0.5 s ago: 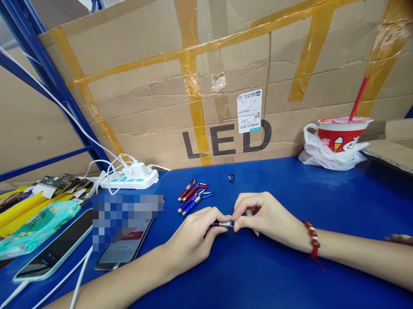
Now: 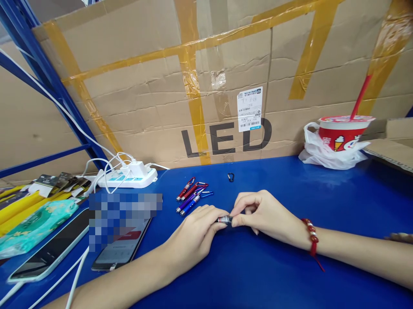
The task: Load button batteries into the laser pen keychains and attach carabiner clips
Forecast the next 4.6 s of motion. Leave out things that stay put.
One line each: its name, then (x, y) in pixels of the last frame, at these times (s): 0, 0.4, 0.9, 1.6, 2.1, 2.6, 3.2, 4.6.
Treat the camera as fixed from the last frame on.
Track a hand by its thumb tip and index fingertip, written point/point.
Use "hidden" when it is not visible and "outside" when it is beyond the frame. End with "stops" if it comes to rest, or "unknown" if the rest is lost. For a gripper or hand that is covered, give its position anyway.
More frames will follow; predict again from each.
left hand: (221, 221)/(232, 224) (223, 224)/(233, 229) (223, 227)/(233, 233) (224, 227)/(231, 235) (223, 226)/(231, 234) (224, 227)/(233, 235) (224, 226)/(233, 233) (222, 224)/(229, 223)

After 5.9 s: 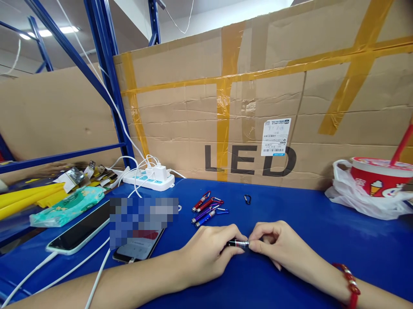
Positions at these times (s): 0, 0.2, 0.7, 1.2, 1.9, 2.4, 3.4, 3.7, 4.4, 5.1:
black laser pen keychain: (237, 244) (237, 244) (237, 245) (238, 245) (237, 246) (237, 246) (239, 244) (241, 246) (240, 247) (238, 235)
left hand: (239, 248)/(247, 249) (240, 249)/(251, 246) (240, 249)/(250, 245) (241, 250)/(251, 246) (242, 253)/(249, 248) (243, 251)/(251, 246) (241, 247)/(251, 248) (242, 251)/(250, 250) (242, 251)/(248, 250) (237, 235)/(244, 242)
right hand: (244, 241)/(250, 251) (243, 241)/(249, 250) (242, 240)/(249, 250) (242, 242)/(250, 249) (242, 242)/(249, 248) (242, 243)/(249, 248) (242, 242)/(249, 250) (243, 249)/(252, 253) (241, 251)/(258, 262) (243, 243)/(246, 237)

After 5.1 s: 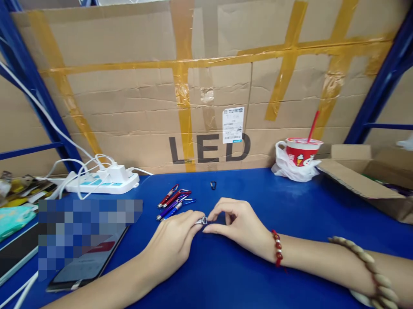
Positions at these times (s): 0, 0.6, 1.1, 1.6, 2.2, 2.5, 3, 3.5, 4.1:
black laser pen keychain: (201, 221) (202, 231) (203, 230) (203, 227) (202, 226) (204, 231) (204, 226) stops
left hand: (199, 221)/(207, 226) (202, 231)/(210, 238) (202, 231)/(209, 235) (204, 229)/(210, 230) (205, 229)/(210, 230) (206, 231)/(210, 240) (206, 228)/(216, 228) (203, 228)/(209, 239) (202, 227)/(211, 229)
right hand: (203, 228)/(208, 222) (205, 231)/(209, 231) (205, 234)/(208, 234) (205, 230)/(210, 233) (206, 228)/(210, 232) (206, 232)/(211, 240) (205, 225)/(215, 244) stops

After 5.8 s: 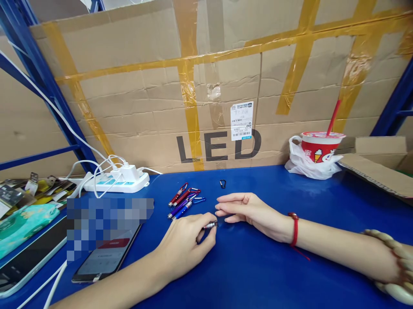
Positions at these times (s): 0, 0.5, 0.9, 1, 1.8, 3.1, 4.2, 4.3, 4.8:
right hand: (220, 206)/(216, 201) (219, 213)/(220, 209) (221, 213)/(218, 207) (220, 213)/(218, 209) (219, 214)/(217, 211) (220, 223)/(216, 214) stops

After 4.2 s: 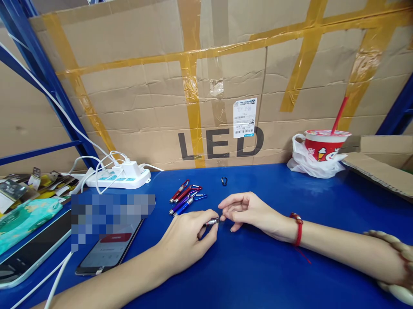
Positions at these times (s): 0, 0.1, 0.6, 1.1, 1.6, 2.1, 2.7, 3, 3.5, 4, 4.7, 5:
left hand: (213, 226)/(219, 228) (213, 225)/(219, 228) (214, 225)/(219, 228) (213, 226)/(220, 228) (214, 225)/(217, 229) (214, 225)/(219, 228) (213, 225)/(219, 228) (214, 225)/(219, 228) (214, 225)/(219, 230) (212, 216)/(219, 219) (215, 222)/(224, 226) (215, 223)/(225, 226)
right hand: (222, 217)/(217, 209) (222, 217)/(217, 209) (223, 217)/(218, 211) (220, 217)/(215, 211) (220, 211)/(213, 206) (223, 219)/(216, 210) (224, 219)/(216, 209) (223, 218)/(215, 208) (222, 216)/(215, 209) (223, 199)/(218, 193) (223, 202)/(217, 196) (222, 203)/(217, 198)

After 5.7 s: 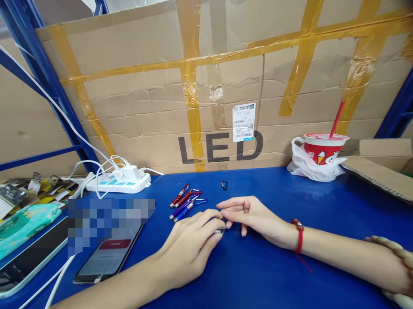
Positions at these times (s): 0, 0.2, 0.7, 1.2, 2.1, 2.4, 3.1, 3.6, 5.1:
left hand: (219, 232)/(230, 234) (219, 232)/(231, 234) (218, 232)/(227, 235) (217, 227)/(224, 230) (220, 234)/(226, 237) (221, 235)/(227, 238) (220, 236)/(228, 239) (217, 232)/(223, 230) (213, 235)/(219, 230)
right hand: (221, 214)/(215, 207) (221, 213)/(215, 206) (221, 212)/(216, 202) (221, 209)/(216, 199) (224, 215)/(217, 200) (224, 215)/(217, 201) (224, 218)/(218, 202) (221, 215)/(216, 203) (214, 239)/(225, 232)

